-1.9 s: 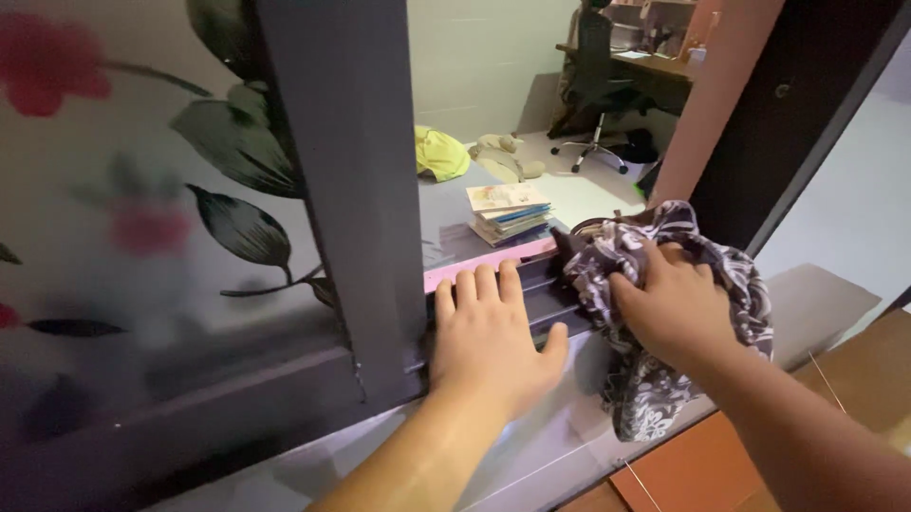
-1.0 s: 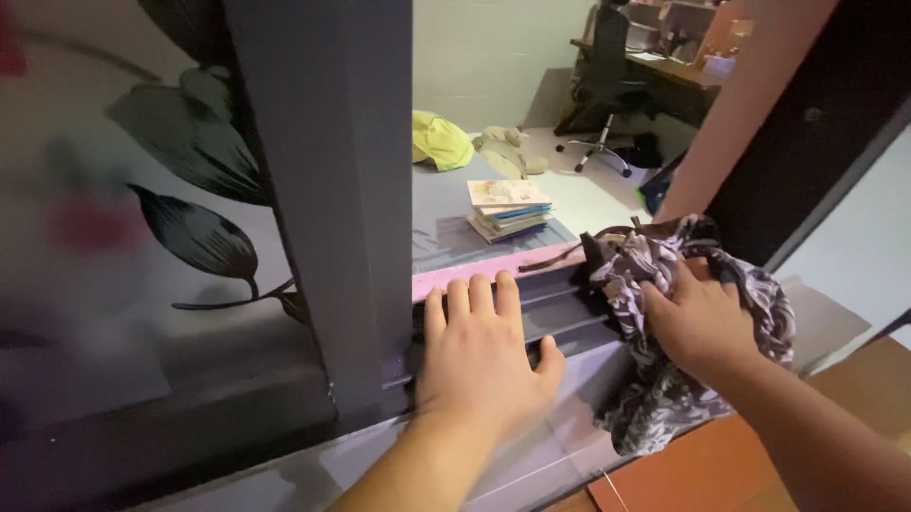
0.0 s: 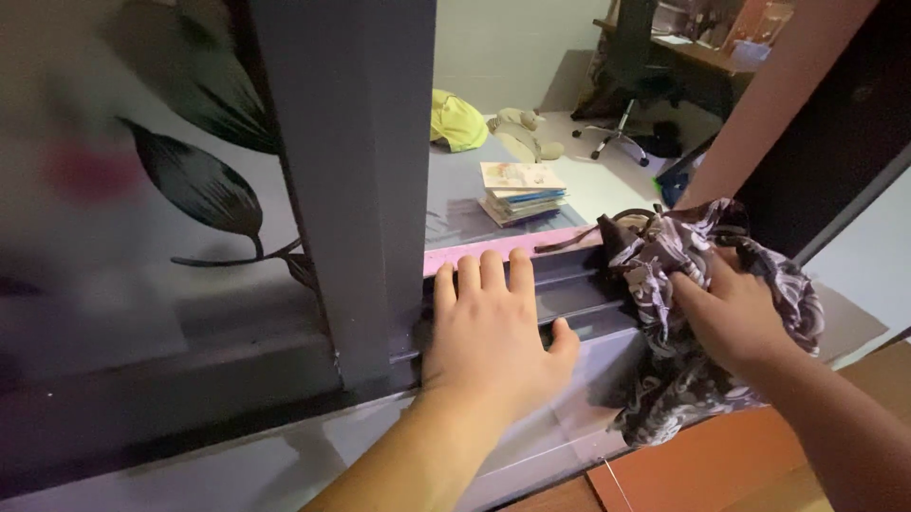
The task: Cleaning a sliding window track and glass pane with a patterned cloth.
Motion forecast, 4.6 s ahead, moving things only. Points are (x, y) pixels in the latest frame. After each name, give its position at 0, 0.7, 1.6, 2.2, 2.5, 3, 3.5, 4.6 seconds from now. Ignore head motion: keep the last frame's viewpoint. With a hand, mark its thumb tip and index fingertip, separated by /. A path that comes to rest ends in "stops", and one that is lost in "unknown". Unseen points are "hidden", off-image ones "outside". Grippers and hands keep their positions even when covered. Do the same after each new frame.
brown and white patterned cloth: (705, 299) (639, 308) (637, 316) (697, 295) (655, 310) (678, 306) stops
right hand: (678, 280)/(692, 260) (593, 306)/(627, 255) (586, 306)/(621, 257) (660, 278)/(689, 247) (596, 296)/(639, 252) (639, 291)/(672, 246) (629, 291)/(662, 254) (632, 287)/(659, 253)

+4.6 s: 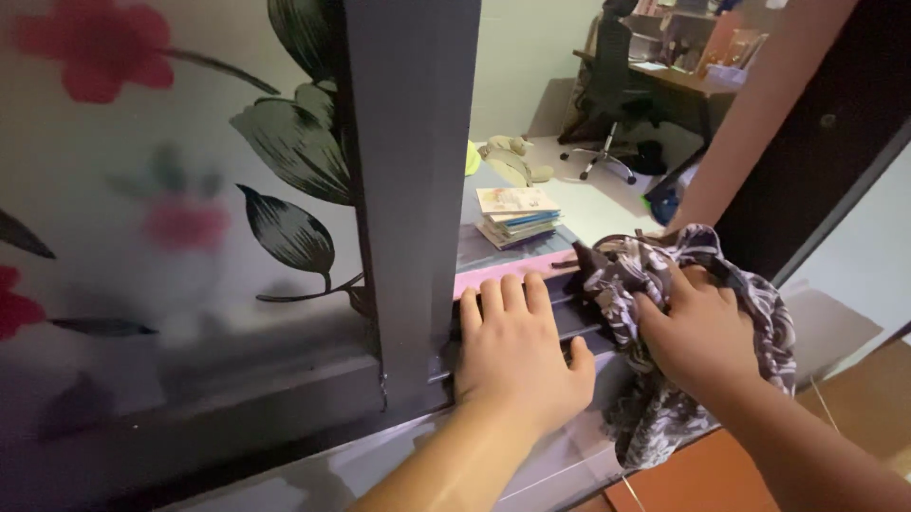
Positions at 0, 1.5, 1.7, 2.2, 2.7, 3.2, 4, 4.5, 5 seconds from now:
brown and white patterned cloth: (683, 313) (654, 324) (663, 317) (677, 318) (670, 323) (692, 317) (706, 313) (652, 335) (707, 317)
left hand: (579, 346)/(523, 276) (589, 347)/(530, 267) (590, 338)/(531, 267) (592, 342)/(531, 272) (592, 342)/(532, 273) (596, 345)/(537, 273) (596, 340)/(540, 272) (589, 356)/(537, 273) (595, 342)/(543, 272)
right hand: (639, 302)/(661, 270) (600, 319)/(619, 286) (614, 314)/(633, 276) (635, 298)/(654, 290) (627, 310)/(650, 268) (645, 303)/(665, 276) (676, 296)/(683, 262) (599, 323)/(616, 281) (670, 299)/(684, 280)

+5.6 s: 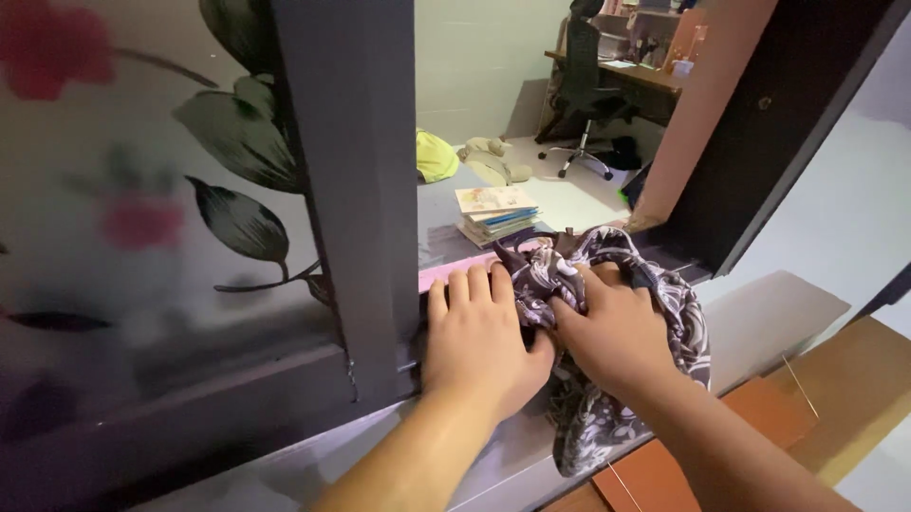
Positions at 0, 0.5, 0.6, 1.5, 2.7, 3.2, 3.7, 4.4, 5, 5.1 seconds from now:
brown and white patterned cloth: (605, 316) (670, 289) (671, 283) (576, 339) hidden outside outside outside outside outside
left hand: (545, 336)/(489, 261) (553, 312)/(506, 248) (554, 310)/(507, 246) (523, 362)/(498, 258) unknown
right hand: (555, 305)/(571, 260) (644, 273)/(646, 254) (645, 268)/(647, 253) (494, 330)/(507, 292) unknown

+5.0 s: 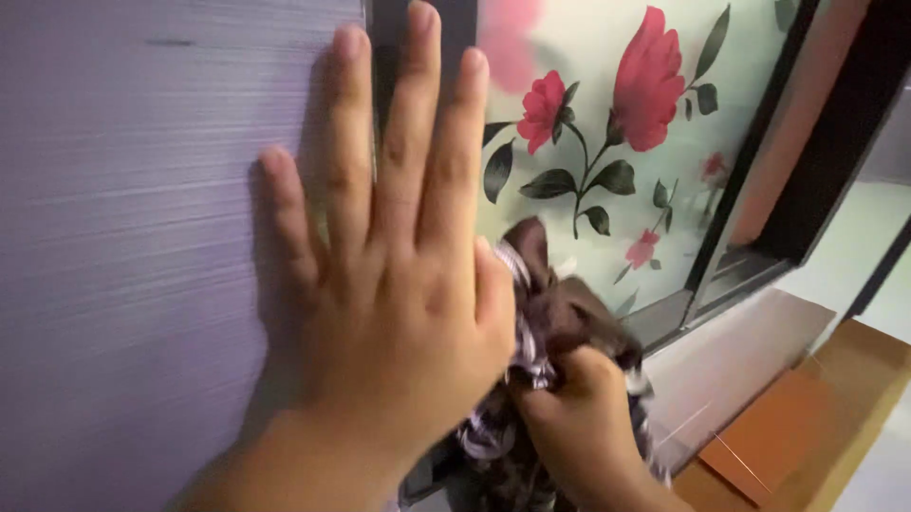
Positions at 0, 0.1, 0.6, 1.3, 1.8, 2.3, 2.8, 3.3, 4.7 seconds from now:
brown and white patterned cloth: (548, 356) (536, 338) (523, 377) (507, 386) (520, 416) (501, 384) (558, 258) (644, 280) (559, 296)
left hand: (467, 235)/(456, 68) (470, 234)/(439, 74) (476, 240)/(380, 82) (401, 234)/(339, 79) (388, 239)/(339, 77) (391, 240)/(342, 83) (388, 246)/(342, 90) (403, 253)/(366, 112) (406, 284)/(380, 131)
right hand: (523, 364)/(530, 344) (520, 345)/(516, 305) (489, 363)/(487, 320) (535, 364)/(532, 322) (501, 423)/(508, 354) (526, 395)/(516, 319) (543, 248)/(558, 191) (628, 214)/(641, 161) (531, 255)/(538, 216)

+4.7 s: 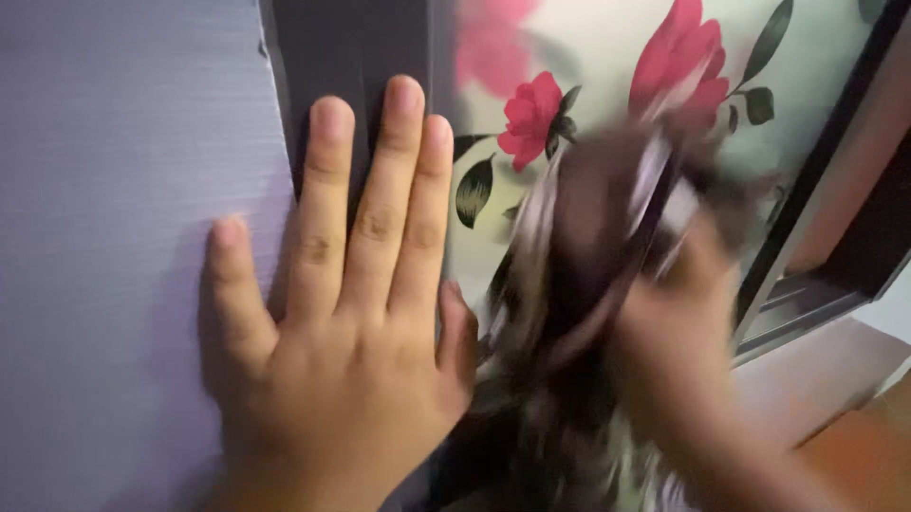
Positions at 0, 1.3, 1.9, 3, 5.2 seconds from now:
brown and white patterned cloth: (598, 299) (668, 362) (515, 407) (630, 369) (510, 365)
left hand: (440, 276)/(421, 123) (343, 280)/(368, 208) (273, 263)/(294, 192) (312, 276)/(316, 206) unknown
right hand: (570, 255)/(579, 215) (512, 408)/(517, 382) (541, 361)/(528, 342) (638, 285)/(617, 277) (514, 371)/(508, 340)

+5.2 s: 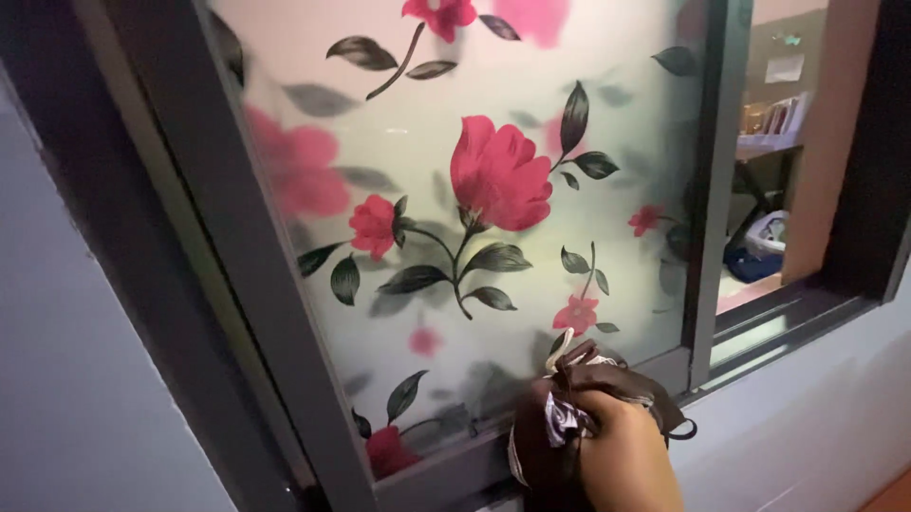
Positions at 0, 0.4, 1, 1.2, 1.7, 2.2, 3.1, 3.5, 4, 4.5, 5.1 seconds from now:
brown and white patterned cloth: (576, 420) (584, 425) (637, 329) (589, 452) (570, 436) (643, 361) (752, 384) (825, 424) (898, 446) (775, 446) (536, 493)
sliding window pane with floral frosted glass: (491, 213) (491, 213) (540, 220) (571, 217) (616, 203) (690, 183) (791, 134) (804, 138) (814, 147) (831, 130) (707, 292)
right hand: (582, 426)/(570, 392) (594, 431)/(576, 398) (637, 326)/(627, 288) (569, 413)/(570, 382) (549, 399)/(555, 359) (629, 311)/(615, 263) (730, 332)/(749, 253) (805, 362)/(812, 291) (866, 371)/(870, 299) (791, 415)/(772, 339) (568, 462)/(567, 417)

